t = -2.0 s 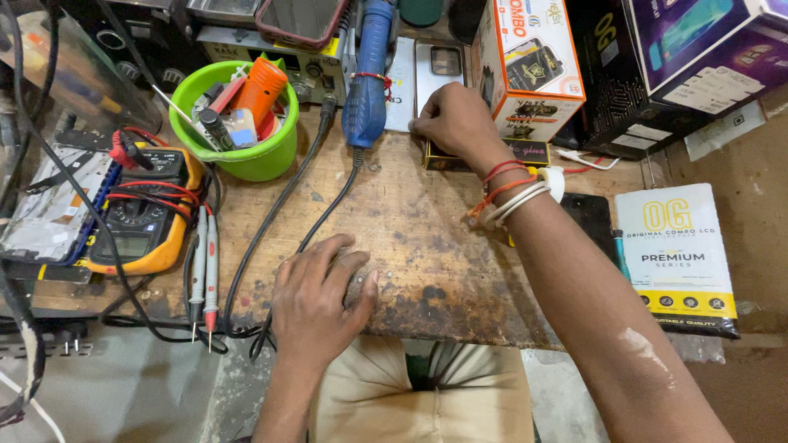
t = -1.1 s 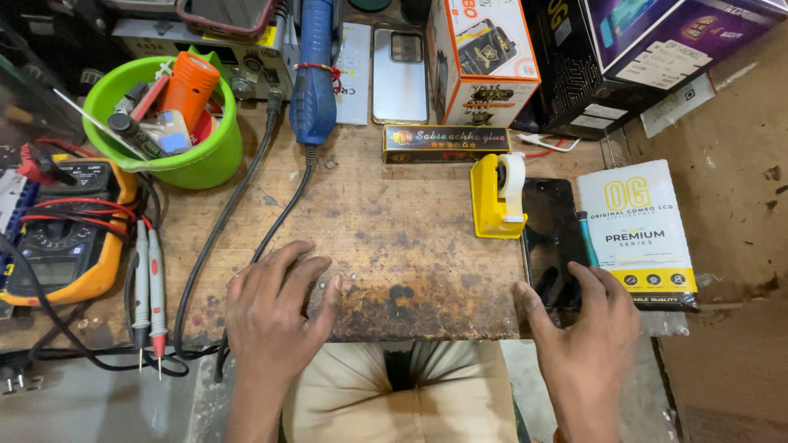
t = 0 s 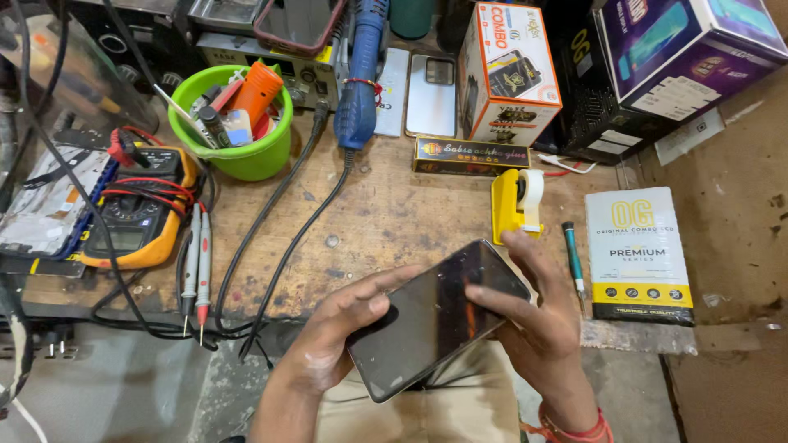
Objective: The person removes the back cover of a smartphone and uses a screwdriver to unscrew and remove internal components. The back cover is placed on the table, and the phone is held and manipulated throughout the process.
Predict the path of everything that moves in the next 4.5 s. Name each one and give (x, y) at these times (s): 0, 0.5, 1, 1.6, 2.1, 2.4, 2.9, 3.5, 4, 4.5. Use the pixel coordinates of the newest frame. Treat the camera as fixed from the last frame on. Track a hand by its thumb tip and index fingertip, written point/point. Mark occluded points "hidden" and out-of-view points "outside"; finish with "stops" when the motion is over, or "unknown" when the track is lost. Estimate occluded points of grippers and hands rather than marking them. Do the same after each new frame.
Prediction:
black smartphone: (437, 320) (365, 251) (371, 258) (367, 261) (364, 276) (450, 371) (406, 369) (333, 331) (342, 324) (367, 322)
orange phone back cover with dark inside: hidden hidden hidden hidden hidden hidden (415, 362) (342, 324) (349, 318) (371, 321)
white and yellow OG LCD package: (637, 255) (637, 255) (637, 255) (637, 255) (637, 255) (637, 255) (637, 255) (577, 226) (634, 143) (519, 49)
left hand: (383, 299)/(413, 274) (360, 280)/(364, 215) (370, 283)/(372, 228) (358, 287)/(371, 231) (375, 292)/(367, 261) (290, 362)/(404, 389) (377, 339)/(394, 292) (308, 297)/(334, 254) (323, 289)/(339, 249) (353, 295)/(345, 250)
right hand: (489, 303)/(484, 276) (493, 285)/(503, 276) (497, 283)/(507, 275) (512, 284)/(516, 280) (421, 372)/(446, 324) (524, 345)/(516, 314) (522, 406)/(516, 396) (589, 293)/(617, 279) (645, 226)/(658, 218) (559, 79)/(560, 88)

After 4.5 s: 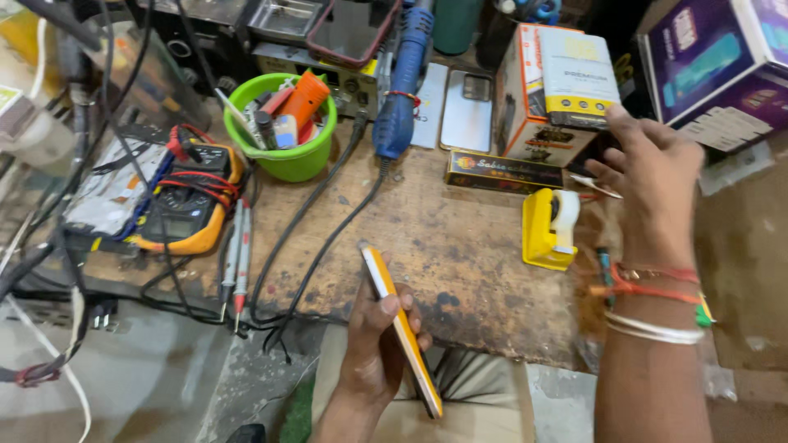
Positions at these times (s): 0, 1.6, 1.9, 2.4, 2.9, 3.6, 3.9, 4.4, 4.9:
black smartphone: (399, 330) hidden (421, 322) (405, 306) (432, 302) (448, 296) (455, 295) (466, 285) (462, 285)
orange phone back cover with dark inside: (404, 330) hidden hidden (409, 303) (435, 301) hidden hidden hidden hidden
left hand: (391, 302)/(384, 257) (412, 273)/(402, 236) (417, 304)/(408, 283) (397, 284)/(387, 260) (426, 278)/(406, 256) (485, 285)/(433, 241) (495, 286)/(442, 239) (510, 276)/(433, 236) (508, 267)/(435, 231)

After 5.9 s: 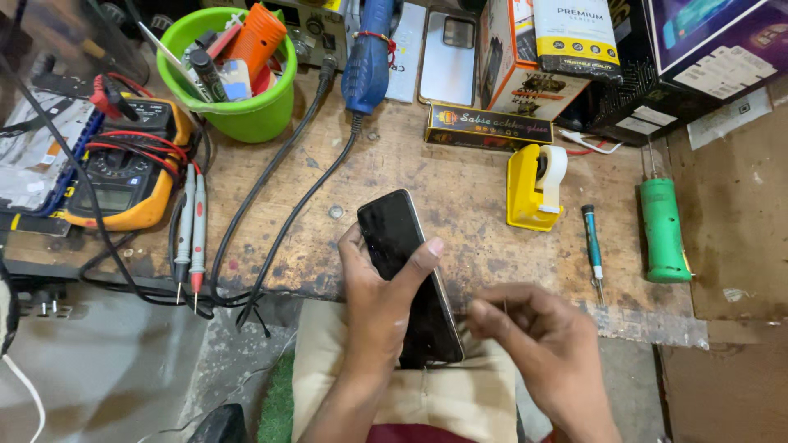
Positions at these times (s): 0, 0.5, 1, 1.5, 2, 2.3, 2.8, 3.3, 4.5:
black smartphone: (410, 278) (393, 274) (404, 282) (411, 283) (441, 342) (443, 362) (461, 416) (446, 292) (463, 371)
small black SIM tray: (505, 306) (456, 52) stops
left hand: (435, 244)/(384, 219) (403, 240)/(367, 220) (439, 255)/(382, 219) (457, 262)/(396, 213) (483, 347)/(421, 255) (471, 399)/(433, 274) (445, 411)/(478, 338) (477, 303)/(413, 236) (460, 429)/(454, 294)
right hand: (480, 313)/(479, 301) (474, 124)/(485, 102) (470, 354)/(468, 332) (459, 348)/(469, 311) (489, 321)/(508, 276) (503, 371)/(499, 335) (513, 398)/(508, 353) (537, 369)/(530, 348) (534, 361)/(519, 316)

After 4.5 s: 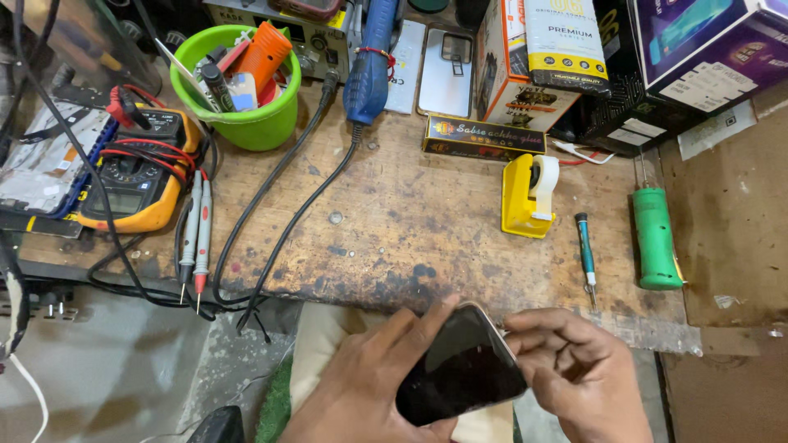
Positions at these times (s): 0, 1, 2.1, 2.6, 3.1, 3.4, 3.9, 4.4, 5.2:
black smartphone: (458, 373) (394, 234) (402, 253) (425, 265) (415, 278) (368, 261) (348, 266) (373, 284) (464, 289)
orange phone back cover with dark inside: hidden hidden hidden hidden (446, 274) (441, 254) (437, 239) (442, 237) (405, 195)
left hand: (455, 429)/(448, 296) (426, 262)/(374, 176) (429, 291)/(379, 182) (448, 314)/(381, 190) (414, 314)/(409, 213) (328, 272)/(390, 232) (307, 287)/(358, 211) (334, 313)/(373, 263) (407, 230)/(409, 203)
right hand: (529, 364)/(514, 319) (445, 325)/(448, 290) (428, 226)/(426, 172) (454, 220)/(449, 179) (461, 204)/(464, 158) (458, 243)/(475, 196) (463, 218)/(483, 180) (369, 372)/(421, 276) (492, 348)/(531, 272)

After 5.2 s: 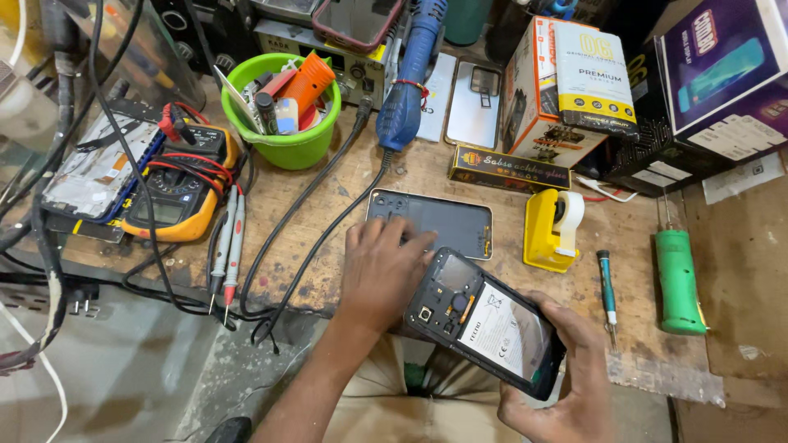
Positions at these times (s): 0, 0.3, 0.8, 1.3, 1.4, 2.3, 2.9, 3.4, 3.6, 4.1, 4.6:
black smartphone: (485, 322) (440, 339) (450, 323) (442, 301) (446, 303) (432, 298) (426, 298) (440, 297) (448, 299) (455, 300) (447, 294)
teal precision screwdriver: (608, 294) (608, 294) (608, 294) (608, 294) (608, 294) (481, 258) (442, 260) (446, 253) (446, 256) (455, 253) (453, 246)
left hand: (432, 259)/(434, 233) (353, 315)/(438, 275) (366, 306)/(349, 243) (429, 338)/(401, 243) (429, 339)/(399, 242) (412, 342)/(382, 239) (409, 343)/(377, 234) (415, 343)/(383, 230) (414, 338)/(387, 227) (415, 338)/(381, 225) (414, 333)/(392, 236)
right hand: (511, 384)/(554, 311) (459, 389)/(508, 331) (468, 384)/(516, 301) (502, 345)/(516, 287) (540, 328)/(554, 292) (466, 276)/(531, 245) (430, 272)/(463, 246) (428, 262)/(469, 237) (437, 269)/(468, 239) (440, 263)/(472, 233) (438, 260)/(472, 230)

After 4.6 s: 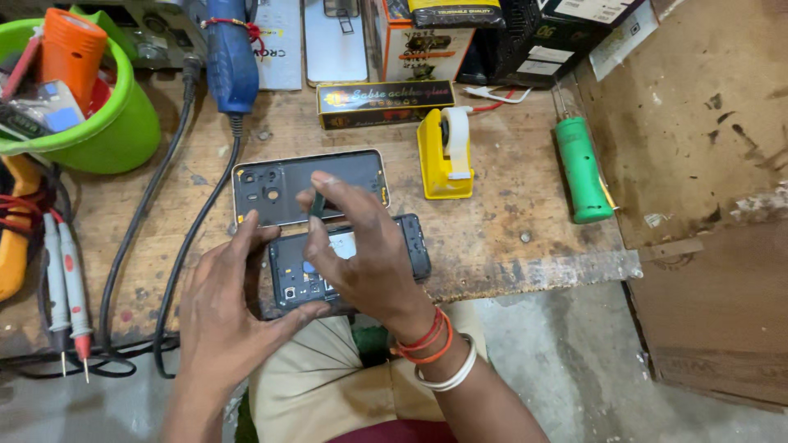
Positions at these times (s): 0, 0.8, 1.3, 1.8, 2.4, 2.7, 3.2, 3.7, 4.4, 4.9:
black smartphone: (345, 258) (348, 259) (344, 259) (336, 260) (334, 263) (332, 264) stops
teal precision screwdriver: (318, 206) (317, 217) (317, 201) (351, 179) (362, 129) (347, 174) (287, 210) (223, 251) (231, 235) (243, 222)
left hand: (322, 311)/(255, 213) (319, 310)/(289, 244) (320, 311)/(262, 225) (316, 310)/(260, 224) (313, 313)/(258, 227) (311, 316)/(246, 220) (305, 316)/(217, 212) stops
right hand: (312, 226)/(320, 183) (312, 231)/(317, 184) (321, 218)/(334, 157) (344, 203)/(402, 139) (353, 150)/(356, 131) (343, 198)/(383, 142) (295, 235)/(330, 166) (256, 262)/(247, 213) (256, 247)/(243, 187) (270, 237)/(258, 183)

